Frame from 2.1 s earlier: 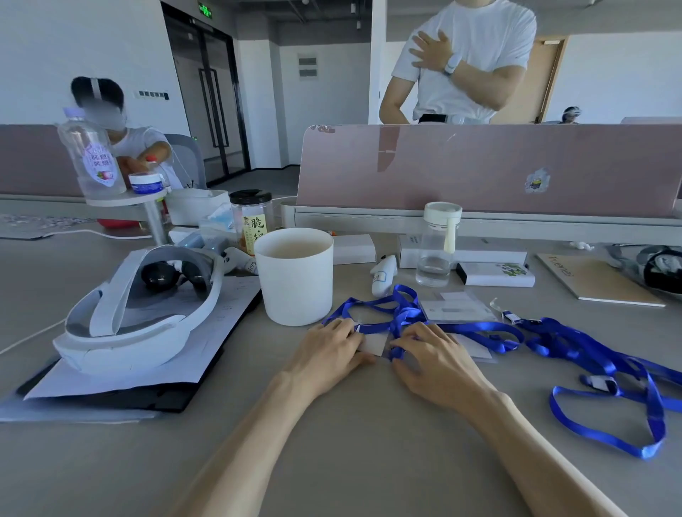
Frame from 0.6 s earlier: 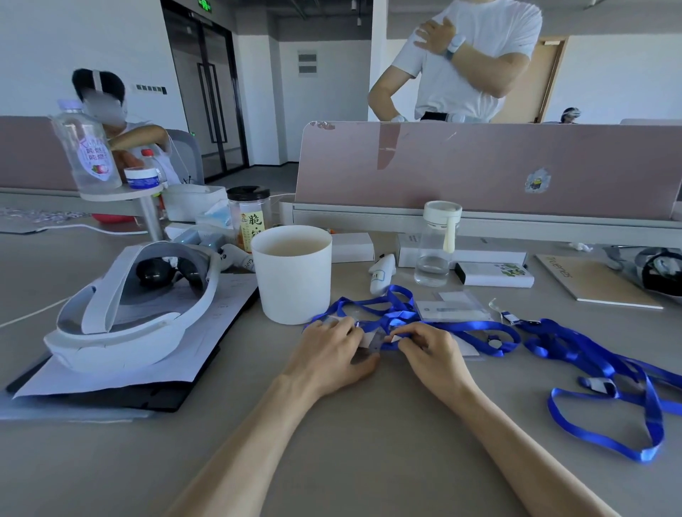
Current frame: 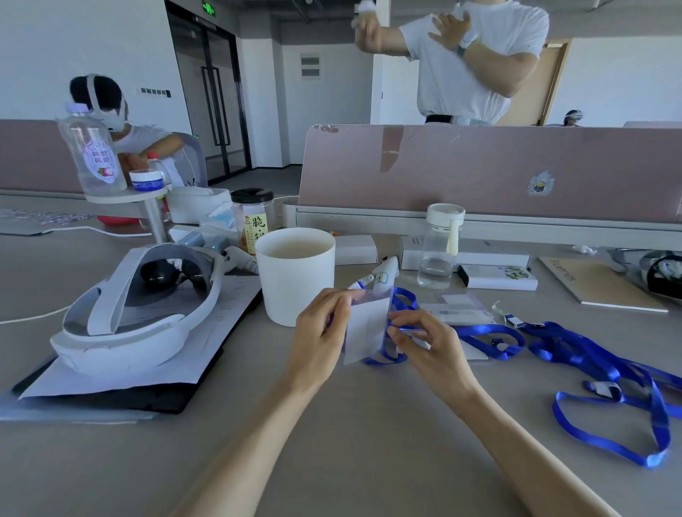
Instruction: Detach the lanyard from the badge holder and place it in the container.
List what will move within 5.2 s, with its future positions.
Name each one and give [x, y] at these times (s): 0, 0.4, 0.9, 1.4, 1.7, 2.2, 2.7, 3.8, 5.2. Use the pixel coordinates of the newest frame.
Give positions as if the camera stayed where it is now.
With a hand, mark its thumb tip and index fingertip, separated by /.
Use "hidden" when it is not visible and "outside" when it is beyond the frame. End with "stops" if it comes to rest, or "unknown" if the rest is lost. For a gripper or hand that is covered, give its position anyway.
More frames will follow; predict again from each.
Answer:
white-card badge holder with blue lanyard: [367, 328] [374, 329] [391, 325] [388, 347] [388, 347] [385, 345] [396, 345] [396, 354] outside
left hand: [341, 296]/[362, 296] [336, 295]/[351, 305] [331, 305]/[328, 289] [334, 300]/[331, 287] [345, 304]/[344, 293] [367, 316]/[355, 297] [376, 327]/[373, 313] [371, 354]/[367, 341] outside
right hand: [391, 330]/[391, 323] [391, 332]/[396, 343] [419, 313]/[403, 301] [405, 328]/[392, 308] [405, 329]/[391, 310] [409, 327]/[394, 307] [388, 334]/[398, 319] [373, 346]/[392, 338] outside

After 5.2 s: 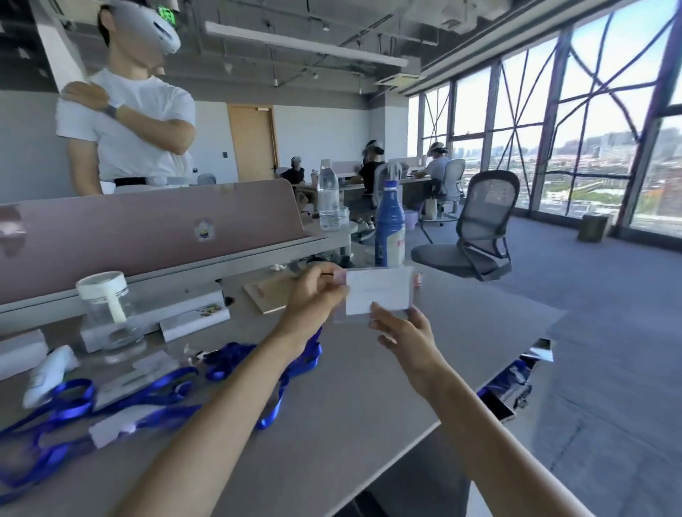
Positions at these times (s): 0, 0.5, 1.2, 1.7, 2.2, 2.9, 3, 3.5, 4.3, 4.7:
white-card badge holder with blue lanyard: [377, 291] [462, 284] [358, 320] [366, 314] [357, 308] [350, 301] stops
left hand: [347, 287]/[345, 274] [447, 309]/[443, 306] [371, 324]/[369, 325] [376, 331]/[372, 318] [388, 332]/[379, 317] [385, 323]/[374, 314] [410, 334]/[399, 321] [448, 354]/[420, 336] stops
right hand: [372, 307]/[378, 306] [454, 331]/[463, 325] [439, 346]/[433, 339] [459, 344]/[449, 339] [465, 355]/[457, 348] [476, 369]/[468, 372] [473, 367]/[466, 371] [502, 385]/[495, 388] [535, 366]/[519, 355] [515, 364]/[515, 354]

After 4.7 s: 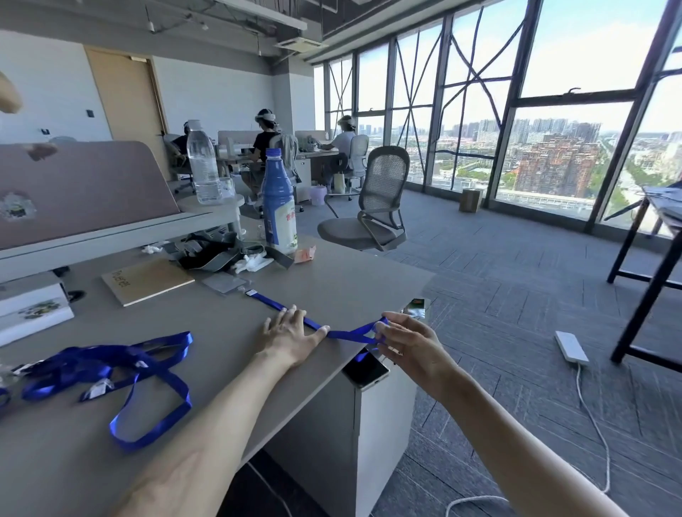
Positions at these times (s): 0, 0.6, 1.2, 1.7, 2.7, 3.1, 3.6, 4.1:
left hand: [326, 325]/[305, 311] [326, 325]/[304, 311] [327, 326]/[304, 310] [327, 326]/[304, 311] [327, 325]/[304, 310] [324, 323]/[303, 308] [287, 346]/[287, 338] outside
right hand: [378, 328]/[380, 318] [384, 356]/[387, 363] [401, 348]/[399, 360] [380, 359]/[381, 354] [351, 374]/[362, 370] [379, 355]/[379, 362] [320, 342]/[318, 351] outside

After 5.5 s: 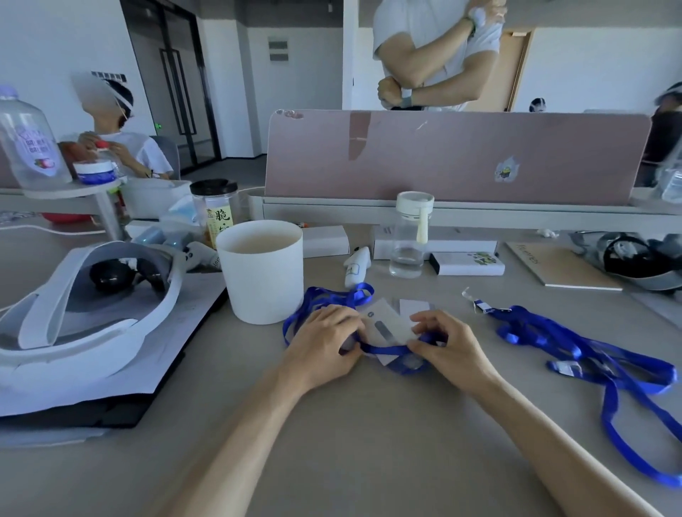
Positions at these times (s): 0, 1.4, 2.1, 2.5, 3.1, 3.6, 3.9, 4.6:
clear badge holder with printed card: [386, 326] [435, 318] stops
blue lanyard with white clip: [325, 307] [340, 310] [349, 317] stops
left hand: [354, 344]/[360, 340] [375, 315]/[383, 329] [391, 325]/[404, 329] [393, 329]/[406, 330] [391, 340]/[404, 336] stops
right hand: [410, 343]/[410, 323] [435, 329]/[443, 298] [404, 329]/[409, 337] [406, 331]/[410, 341] [408, 342]/[415, 344] [412, 345]/[417, 348] stops

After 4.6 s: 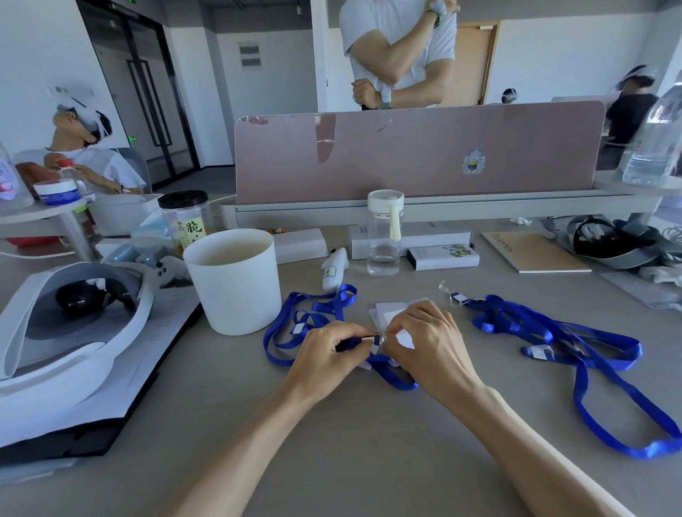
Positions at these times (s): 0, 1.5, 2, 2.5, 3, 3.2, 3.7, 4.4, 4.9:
clear badge holder with printed card: [396, 317] [377, 332] [382, 321] [388, 319] [391, 319] [390, 328] [378, 341] stops
blue lanyard with white clip: [321, 323] [299, 316] [297, 315] [295, 314] [297, 312] [293, 314] [298, 322] [291, 300] [267, 265]
second white-card badge holder with blue lanyard: [374, 364] [374, 364] [374, 364] [374, 364] [374, 364] [374, 364] [374, 364] [334, 353] [315, 346]
left hand: [368, 341]/[381, 335] [335, 316]/[343, 318] [342, 320]/[347, 327] [346, 312]/[347, 323] [348, 315]/[338, 322] [343, 311]/[337, 312] [369, 327]/[363, 327] [266, 261]/[287, 266] [242, 199]/[286, 210]
right hand: [391, 346]/[394, 342] [368, 361]/[377, 296] [404, 346]/[385, 297] [394, 345]/[390, 299] [394, 342]/[395, 296] [381, 346]/[398, 299] [378, 334]/[369, 321] [389, 313]/[380, 323] [301, 296]/[292, 287]

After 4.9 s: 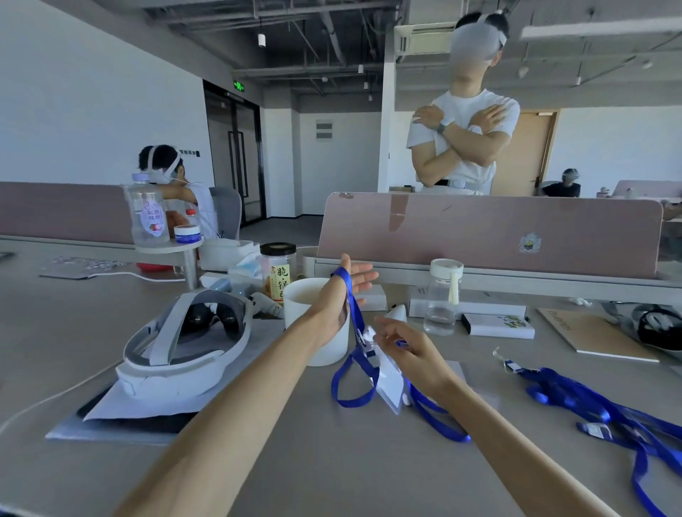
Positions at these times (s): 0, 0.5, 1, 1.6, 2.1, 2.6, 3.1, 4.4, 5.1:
blue lanyard with white clip: [353, 309] [356, 290] [343, 282] [345, 281] [296, 239] [314, 298] hidden hidden hidden
second white-card badge holder with blue lanyard: [389, 378] [376, 368] [424, 363] [406, 387] stops
loose blue lanyard with metal clip: [581, 400] [581, 400] [581, 400] [581, 400] [581, 400] [581, 400] [581, 400] [588, 387] [553, 340]
left hand: [344, 258]/[373, 269] [348, 231]/[372, 245] [341, 246]/[354, 256] [357, 218]/[361, 221] [265, 231]/[274, 237] [297, 263]/[306, 254] [330, 271]/[337, 269] [530, 385]/[521, 363] [529, 279]/[548, 293]
right hand: [378, 337]/[370, 330] [396, 324]/[385, 329] [426, 318]/[419, 321] [357, 334]/[356, 343] [333, 254]/[324, 250] [343, 283]/[336, 283] [368, 285]/[361, 292] [596, 359]/[580, 358] [545, 374]/[539, 342]

